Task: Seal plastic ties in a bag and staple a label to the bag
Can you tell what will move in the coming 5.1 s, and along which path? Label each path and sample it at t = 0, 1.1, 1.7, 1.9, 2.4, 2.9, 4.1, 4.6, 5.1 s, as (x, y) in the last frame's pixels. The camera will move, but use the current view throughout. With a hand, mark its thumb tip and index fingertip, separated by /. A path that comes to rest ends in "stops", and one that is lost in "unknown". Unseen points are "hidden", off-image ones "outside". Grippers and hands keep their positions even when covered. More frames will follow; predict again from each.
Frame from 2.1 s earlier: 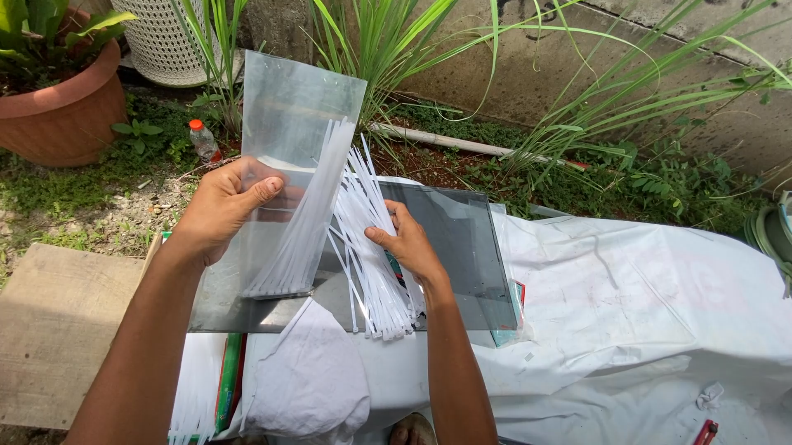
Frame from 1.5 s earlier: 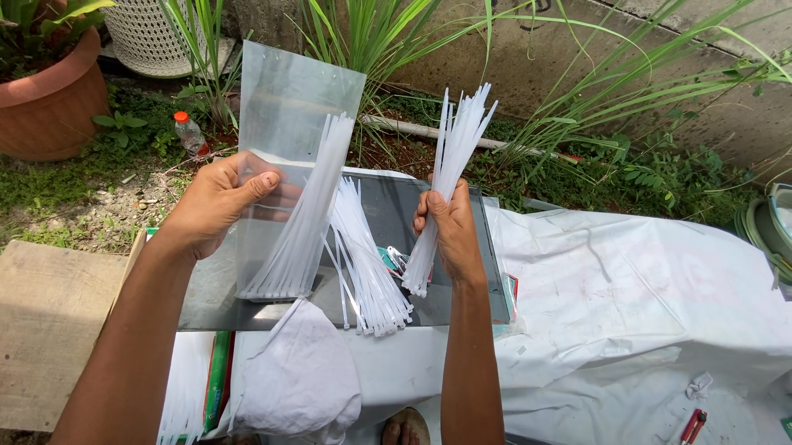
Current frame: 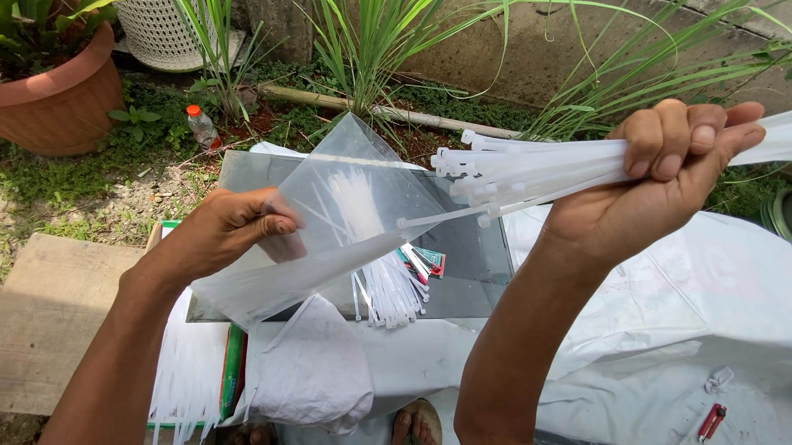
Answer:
clear plastic bag of cable ties: (324, 225) (300, 275) (302, 282) (301, 280) (299, 285) (300, 285) (300, 292) stops
bunch of white cable ties: (613, 161) (542, 161) (447, 178) (428, 184) (409, 209) (419, 207) (406, 211) (407, 215) (413, 211)
left hand: (291, 223)/(294, 237) (310, 258)/(303, 269) (309, 246)/(302, 256) (312, 237)/(309, 242) (325, 237)/(339, 209) (327, 232)/(331, 236) (339, 240)/(373, 214) (338, 232)/(365, 225) (353, 239)/(356, 241)
right hand: (746, 143)/(743, 111) (577, 149)/(568, 139) (490, 140)/(478, 132) (458, 149)/(449, 144) (441, 186)/(439, 190) (453, 183)/(451, 186) (433, 180)/(432, 188) (432, 185)/(434, 194) (435, 184)/(439, 192)

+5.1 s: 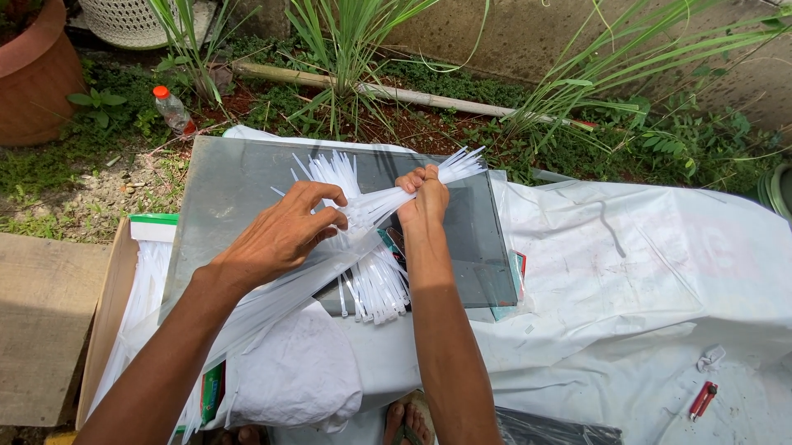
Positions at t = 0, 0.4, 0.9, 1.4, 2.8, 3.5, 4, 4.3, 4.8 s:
clear plastic bag of cable ties: (278, 290) (274, 293) (272, 288) (270, 293) (265, 266) (252, 253) (242, 250) stops
bunch of white cable ties: (402, 195) (405, 192) (425, 170) (424, 150) hidden hidden hidden hidden hidden
bunch of white cable ties: (365, 251) (365, 251) (365, 251) (365, 251) (365, 251) (365, 237) (363, 234) (364, 232) (367, 229)
left hand: (334, 230)/(338, 232) (336, 228)/(339, 234) (330, 225)/(338, 222) (333, 219)/(335, 217) (310, 178)/(310, 173) (275, 142)/(271, 141) (266, 134)/(262, 135) (263, 135)/(260, 136) (256, 134)/(251, 133)
right hand: (424, 166)/(429, 174) (432, 164)/(430, 170) (450, 139)/(443, 136) (433, 134)/(420, 124) (389, 139)/(360, 110) (320, 225)/(364, 201) (338, 229)/(365, 191) (341, 223)/(355, 212) (346, 213)/(359, 206)

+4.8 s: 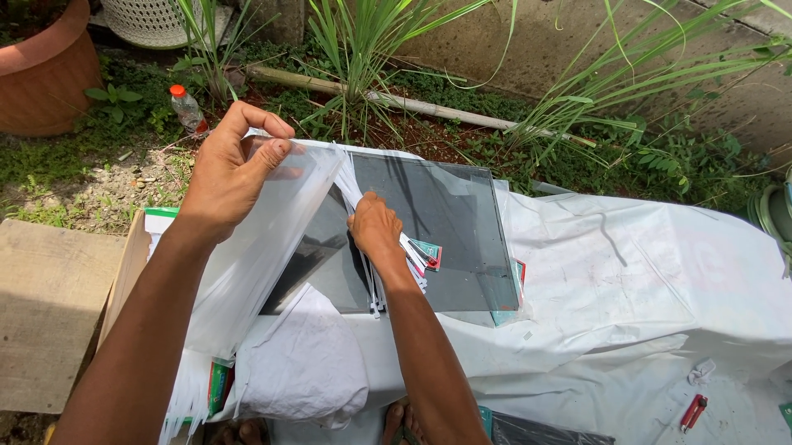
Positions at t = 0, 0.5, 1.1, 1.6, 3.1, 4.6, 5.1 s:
clear plastic bag of cable ties: (264, 245) (262, 243) (269, 245) (272, 251) (294, 279) (299, 274) (295, 257)
bunch of white cable ties: (374, 232) (395, 206) (424, 204) (421, 182) (453, 177) (458, 149) (397, 167)
left hand: (288, 134)/(282, 134) (293, 137)/(288, 135) (310, 153)/(306, 150) (318, 158)/(315, 153) (377, 232)/(368, 231) (377, 229)/(370, 228) (355, 178)/(354, 176)
right hand: (355, 216)/(368, 210) (389, 192)/(390, 184) (413, 185)/(412, 179) (407, 177)/(404, 168) (476, 150)/(481, 151) (460, 126)/(460, 109) (365, 178)/(356, 175)

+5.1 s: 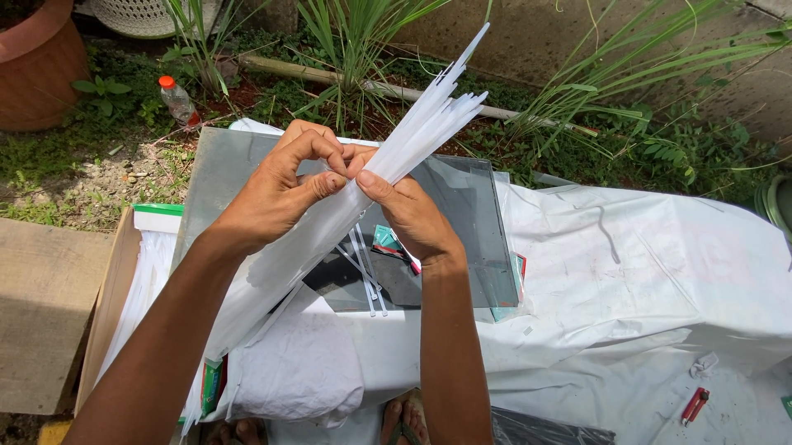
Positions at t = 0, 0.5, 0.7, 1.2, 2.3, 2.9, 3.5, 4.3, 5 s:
clear plastic bag of cable ties: (282, 257) (281, 256) (281, 254) (277, 248) (267, 237) (285, 162) (273, 160) (288, 268) (272, 273)
bunch of white cable ties: (390, 161) (357, 193) (354, 196) (339, 195) hidden hidden hidden hidden hidden
small bunch of white cable ties: (364, 262) (364, 262) (364, 262) (364, 262) (364, 262) (370, 245) (370, 241) (385, 251) (361, 234)
left hand: (344, 173)/(343, 171) (340, 165)/(336, 164) (336, 162)/(334, 160) (324, 150)/(318, 147) (289, 130)/(281, 123) (264, 102)/(246, 87) (233, 74)/(201, 68) (255, 139)/(241, 143) (244, 162)/(201, 157)
right hand: (354, 173)/(346, 170) (422, 133)/(419, 99) (401, 138)/(386, 116) (409, 145)/(391, 120) (378, 153)/(365, 151) (325, 227)/(365, 208) (347, 226)/(343, 226) (339, 229)/(339, 233) (335, 230)/(343, 229)

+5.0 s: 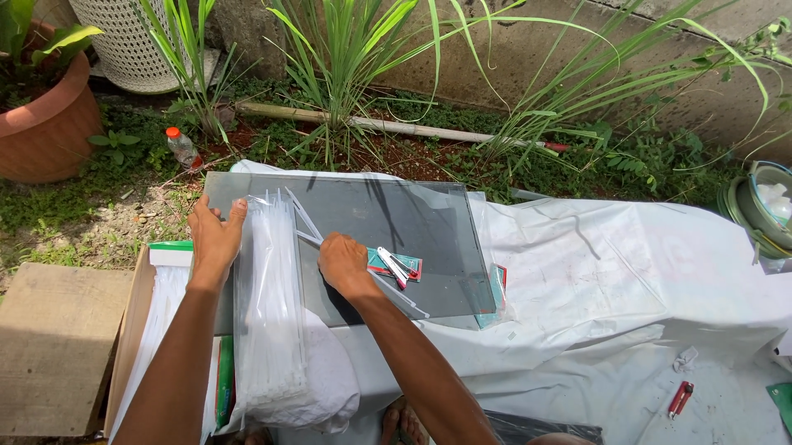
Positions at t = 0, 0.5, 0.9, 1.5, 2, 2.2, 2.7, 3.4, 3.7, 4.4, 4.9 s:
clear plastic bag of cable ties: (272, 297) (273, 301) (275, 300) (280, 296) (296, 276) (292, 269) (292, 274) (294, 268) (284, 257) (258, 261) (259, 257)
small bunch of white cable ties: (346, 257) (334, 257) (336, 256) (370, 229) (421, 207) (431, 201) (436, 194) (460, 193) (475, 193) (456, 196) (449, 195)
left hand: (244, 202)/(207, 199) (263, 251)/(238, 243) (269, 251)/(255, 248) (275, 248)/(266, 241) (308, 224)/(296, 202) (339, 298)/(305, 247) (298, 282)/(321, 243) (270, 248)/(269, 249) (274, 233)/(272, 235) (336, 225)/(348, 204) (358, 205)/(354, 204)
right hand: (326, 255)/(334, 253) (319, 256)/(338, 254) (320, 263)/(331, 263) (360, 204)/(359, 197) (434, 185)/(425, 182) (437, 183)/(432, 179) (429, 192)/(418, 202) (458, 182)/(449, 190) (481, 183)/(470, 189) (450, 188)/(447, 193) (442, 190)/(442, 194)

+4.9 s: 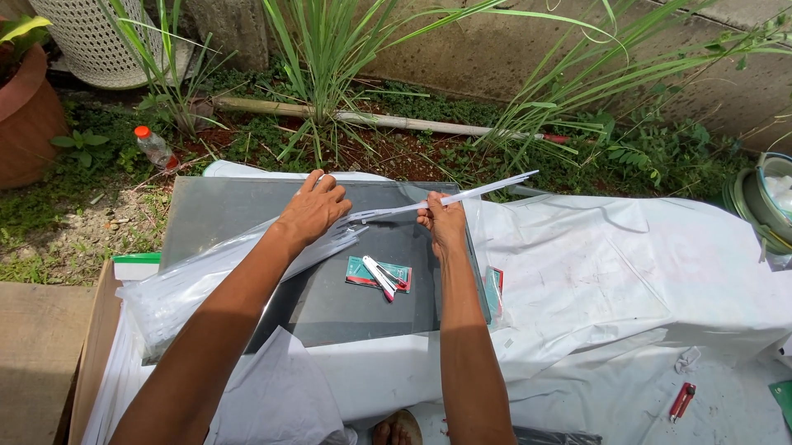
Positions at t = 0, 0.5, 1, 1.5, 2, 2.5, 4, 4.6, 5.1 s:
small bunch of white cable ties: (439, 201) (428, 191) (422, 187) (411, 184) (390, 185) (390, 190) (354, 183) stops
single white cable tie: hidden hidden hidden hidden hidden hidden (429, 206) (430, 200) (390, 199)
left hand: (343, 210)/(339, 210) (343, 217)/(341, 221) (336, 217)/(333, 219) (340, 218)/(340, 217) (342, 215)/(339, 213) (302, 211)/(306, 187) (335, 235)/(331, 205) (336, 223)/(345, 223) (341, 223)/(339, 222)
right hand: (433, 193)/(433, 197) (416, 186)/(421, 185) (403, 188)/(408, 184) (401, 178)/(401, 180) (367, 188)/(373, 188) (364, 196)/(373, 195) (405, 194)/(409, 197) (425, 194)/(421, 200) (367, 202)/(368, 208)

